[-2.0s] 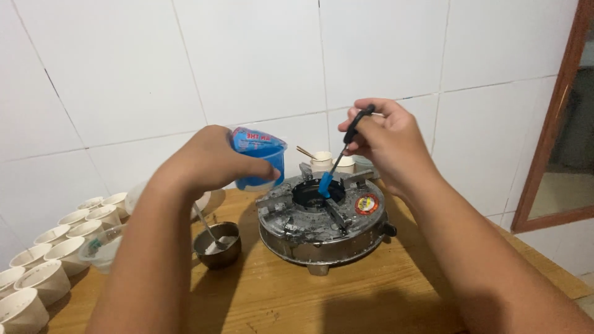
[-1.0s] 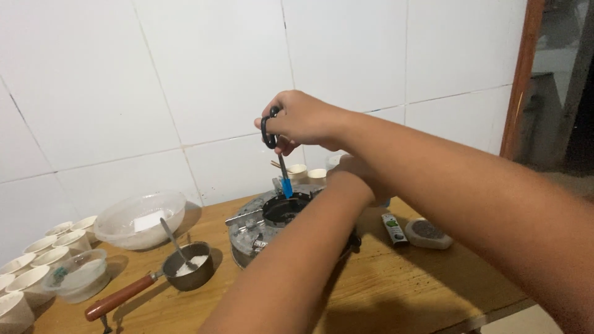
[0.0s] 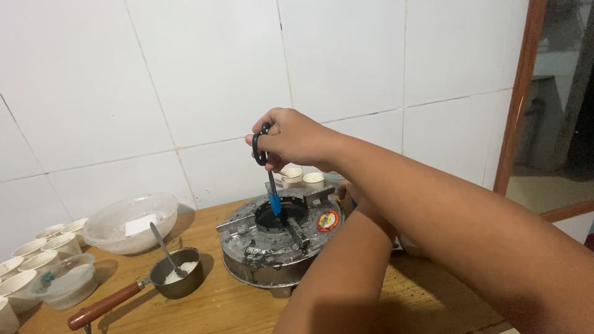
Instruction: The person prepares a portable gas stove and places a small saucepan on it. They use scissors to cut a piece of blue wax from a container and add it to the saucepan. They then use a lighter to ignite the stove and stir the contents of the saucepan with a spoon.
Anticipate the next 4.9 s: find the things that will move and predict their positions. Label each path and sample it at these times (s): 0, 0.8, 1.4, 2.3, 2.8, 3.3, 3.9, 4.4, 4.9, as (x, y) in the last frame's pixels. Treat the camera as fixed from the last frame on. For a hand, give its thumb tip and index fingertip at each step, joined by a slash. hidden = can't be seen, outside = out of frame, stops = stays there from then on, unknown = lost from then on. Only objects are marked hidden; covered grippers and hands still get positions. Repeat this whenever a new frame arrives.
black-handled scissors: (266, 162) (258, 167) (215, 174) (199, 176) (210, 195) (202, 196) (210, 198) stops
piece of blue wax: (276, 205) (271, 212) hidden hidden (253, 200) (248, 196) (264, 201) (269, 196) (265, 188)
white lighter: (397, 244) (397, 244) hidden hidden hidden (388, 246) (342, 201) (349, 182) (322, 182)
left hand: (403, 202)/(389, 199) (253, 175)/(227, 173) (221, 199)/(233, 207) (214, 201)/(224, 206) (177, 188)/(184, 184) (168, 196)/(177, 187) (168, 193)/(183, 187) (169, 192)/(179, 186) (163, 195)/(172, 190)
right hand: (255, 145)/(255, 136) (238, 155)/(244, 141) (228, 222)/(190, 129) (226, 230)/(150, 171) (223, 231)/(204, 177) (372, 245)/(392, 228) (338, 191)/(325, 214) (345, 139)/(343, 197) (308, 178)/(317, 200)

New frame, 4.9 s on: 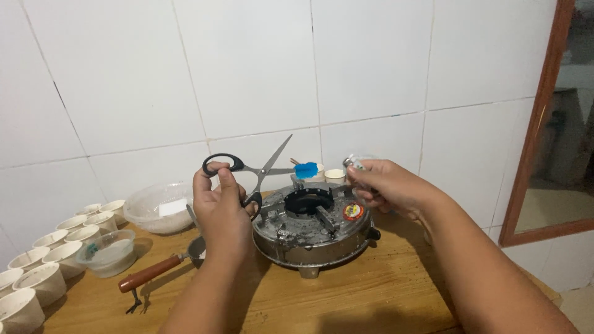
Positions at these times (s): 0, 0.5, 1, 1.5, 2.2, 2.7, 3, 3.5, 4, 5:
black-handled scissors: (258, 173) (262, 172) (270, 175) (270, 187) (289, 187) (294, 188) (298, 192) (301, 191) (302, 189) (281, 181)
piece of blue wax: (306, 171) (310, 165) (315, 171) (295, 200) (304, 208) (306, 208) (311, 207) hidden hidden hidden
white lighter: (355, 169) (360, 177) (351, 177) (388, 205) (384, 217) (381, 228) (378, 235) stops
round metal portable stove: (311, 228) (311, 228) (311, 228) (311, 228) (311, 228) (317, 230) (319, 232) (322, 231) (323, 231) (316, 231)
left hand: (220, 170)/(226, 166) (222, 174)/(231, 170) (229, 176)/(238, 170) (254, 174)/(261, 175) (287, 187)/(289, 186) (297, 192)/(291, 185) (300, 196)/(294, 188) (301, 194)/(298, 187) (302, 192)/(297, 186) (267, 171)/(268, 167)
right hand: (343, 164)/(350, 186) (348, 157)/(365, 194) (342, 162)/(353, 196) (382, 205)/(395, 216) (375, 244)/(389, 245) (377, 231)/(386, 238) (380, 230)/(388, 237) (384, 226)/(388, 233) (386, 219)/(383, 223) (383, 219)/(381, 220)

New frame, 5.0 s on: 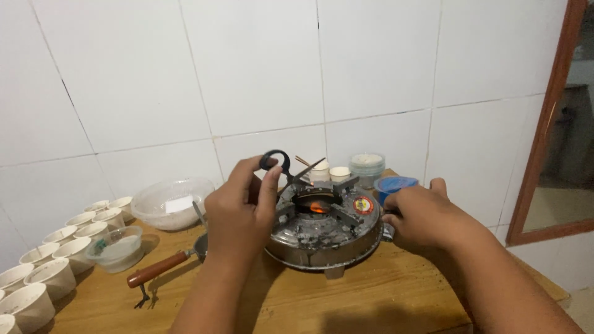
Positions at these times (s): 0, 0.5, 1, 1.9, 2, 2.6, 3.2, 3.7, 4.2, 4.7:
black-handled scissors: (288, 178) (280, 174) (271, 195) (268, 206) (267, 205) (266, 204) (259, 198) (150, 198) (76, 277) (108, 293)
round metal portable stove: (323, 228) (320, 227) (321, 229) (321, 226) (319, 226) (317, 225) (306, 223) stops
left hand: (274, 168)/(275, 164) (268, 170)/(266, 164) (268, 209)/(266, 194) (272, 217)/(275, 203) (271, 216)/(275, 203) (272, 218)/(272, 209) (262, 210)/(265, 208) (153, 207)/(161, 205) (83, 286)/(103, 264) (126, 306)/(134, 291)
right hand: (390, 217)/(388, 218) (389, 225)/(389, 218) (393, 218)/(401, 235) (384, 221)/(402, 239) (388, 223)/(401, 240) (380, 227)/(395, 236) (372, 209)/(389, 218) (315, 175)/(325, 176) (200, 249)/(205, 227) (211, 245)/(233, 242)

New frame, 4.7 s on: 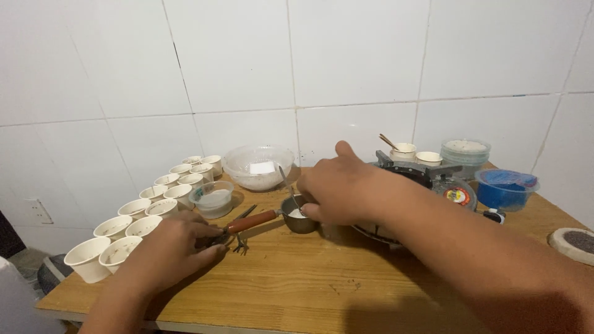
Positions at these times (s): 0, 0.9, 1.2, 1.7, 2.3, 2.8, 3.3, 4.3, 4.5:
black-handled scissors: (221, 234) (234, 231) (240, 230) stops
small saucepan with wooden handle: (299, 214) (305, 209) (308, 155) (397, 131) (404, 171) (402, 171) (403, 173) (397, 173) (397, 173)
metal spoon: (291, 190) (291, 190) (292, 134) (381, 109) (392, 150) (389, 151) (389, 151) (386, 157) (385, 152)
left hand: (223, 249)/(228, 238) (256, 215)/(248, 219) (253, 165)/(245, 183) (338, 136)/(334, 133) (353, 169)/(351, 163) (349, 180)/(349, 169) (348, 180)/(344, 160) (346, 185)/(353, 171) (346, 185)/(353, 170)
right hand: (306, 209)/(327, 209) (391, 164)/(396, 169) (436, 134)/(435, 147) (486, 103)/(476, 116) (489, 126)/(483, 142) (470, 132)/(467, 144) (447, 136)/(449, 151) (383, 129)/(375, 142) (377, 130)/(368, 127)

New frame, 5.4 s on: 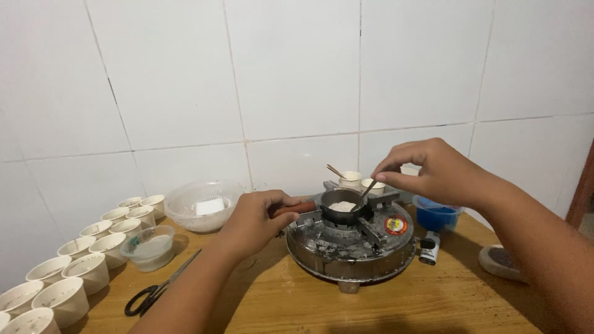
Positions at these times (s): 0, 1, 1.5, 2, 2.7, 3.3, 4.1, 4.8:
metal spoon: (366, 192) (362, 184) (356, 185) (358, 192) (360, 189) (359, 198) (360, 190) (373, 194)
left hand: (294, 217)/(298, 206) (298, 216)/(299, 197) (300, 216)/(301, 198) (297, 215)/(297, 195) (298, 218)/(304, 199) (300, 216)/(307, 197) stops
right hand: (378, 178)/(371, 178) (389, 170)/(374, 171) (383, 171)/(367, 173) (380, 175)/(366, 180) (382, 177)/(371, 178) (374, 183)/(362, 190) (383, 168)/(368, 176) (378, 168)/(373, 183)

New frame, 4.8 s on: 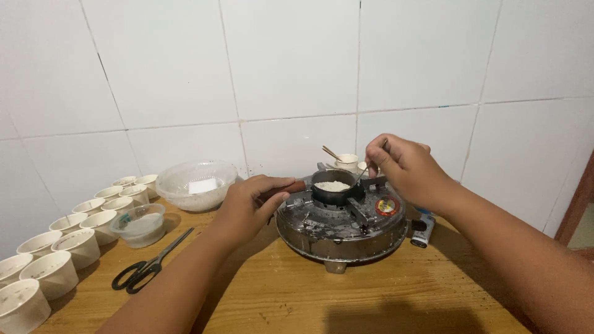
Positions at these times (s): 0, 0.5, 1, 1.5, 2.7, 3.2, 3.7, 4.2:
metal spoon: (362, 173) (357, 180) (353, 182) (356, 175) (351, 182) stops
right hand: (370, 146)/(364, 163) (364, 159)/(365, 174) (358, 170)/(363, 180) (371, 147)/(365, 164) (355, 169)/(353, 181) (368, 151)/(358, 168) (368, 153)/(359, 174) (369, 151)/(358, 174)

